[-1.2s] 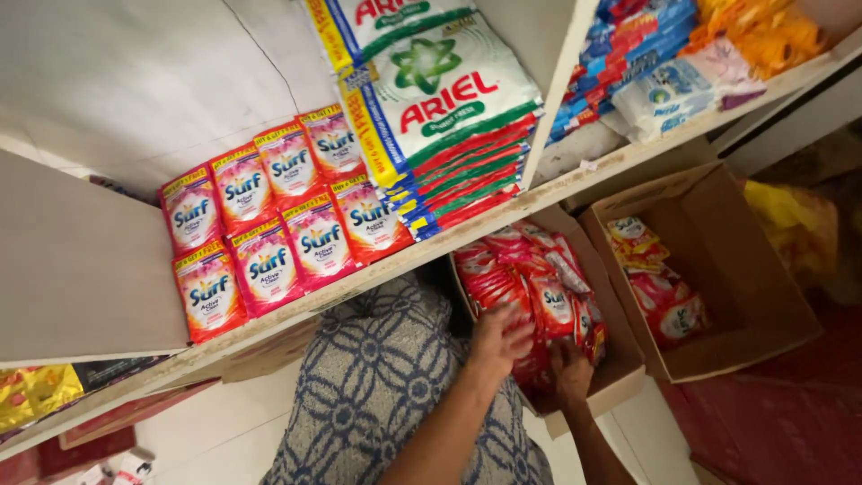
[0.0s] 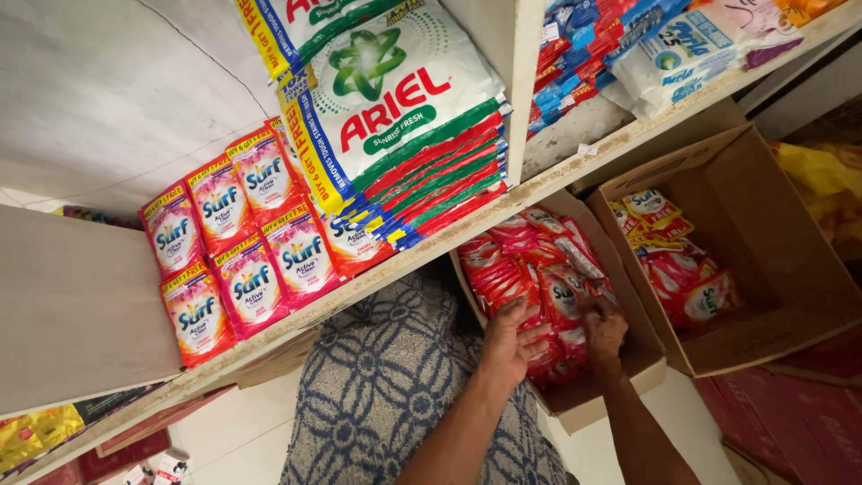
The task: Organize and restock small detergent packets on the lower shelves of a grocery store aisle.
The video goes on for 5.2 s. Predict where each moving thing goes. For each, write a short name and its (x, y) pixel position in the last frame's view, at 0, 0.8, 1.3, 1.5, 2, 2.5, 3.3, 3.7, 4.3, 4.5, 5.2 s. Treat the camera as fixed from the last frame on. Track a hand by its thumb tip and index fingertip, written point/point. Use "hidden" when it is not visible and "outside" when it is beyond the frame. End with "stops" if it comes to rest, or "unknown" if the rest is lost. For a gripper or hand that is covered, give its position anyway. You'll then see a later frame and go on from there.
red Surf detergent packet: hidden hidden (520, 314) (523, 323) (532, 329) (527, 325) (536, 316) (551, 356) (476, 430) outside outside
red Surf detergent packet: hidden hidden hidden hidden hidden (576, 296) (548, 336) (569, 363) (590, 402) outside (539, 456)
left hand: (523, 298)/(524, 295) (533, 301)/(533, 299) (520, 311)/(521, 308) (523, 320)/(523, 312) (525, 333)/(497, 283) (526, 332)/(524, 296) (539, 314)/(543, 313) (553, 352)/(566, 341) (484, 438)/(502, 405) outside/(389, 404) (316, 468)/(352, 426)
right hand: (590, 310)/(584, 304) (545, 354)/(542, 342) (575, 315)/(579, 307) (562, 326)/(564, 310) (568, 325)/(573, 317) (596, 313)/(596, 311) (549, 378)/(548, 356) (590, 372)/(605, 340) (648, 410)/(646, 374) outside/(822, 479) (549, 429)/(535, 398)

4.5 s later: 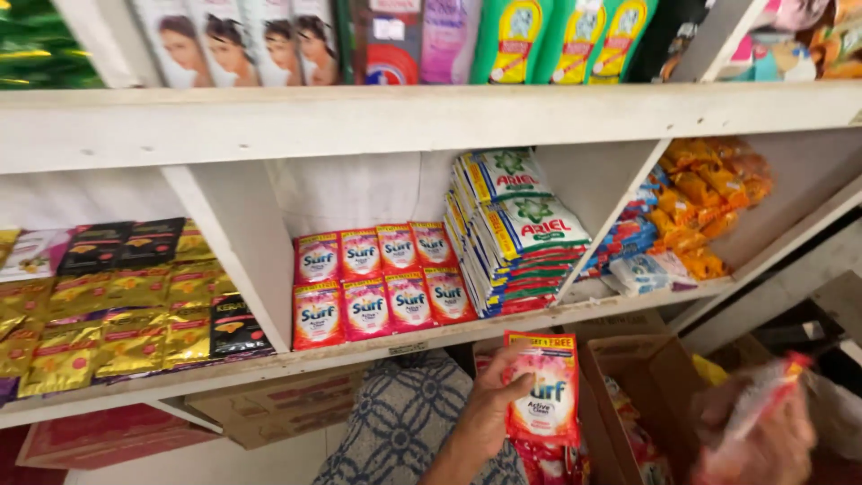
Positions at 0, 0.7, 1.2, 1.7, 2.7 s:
red Surf detergent packet: (543, 391) (522, 399) (554, 409) (554, 404) (378, 387)
red Surf detergent packet: (754, 420) (592, 409) (602, 356) (603, 348) (602, 383)
left hand: (533, 376)/(532, 345) (494, 362)/(510, 351) (548, 368)/(554, 357) (544, 363)/(547, 355) (362, 369)/(377, 361)
right hand: (727, 377)/(717, 365) (602, 387)/(597, 369) (603, 379)/(593, 366) (601, 359)/(602, 354) (613, 359)/(598, 367)

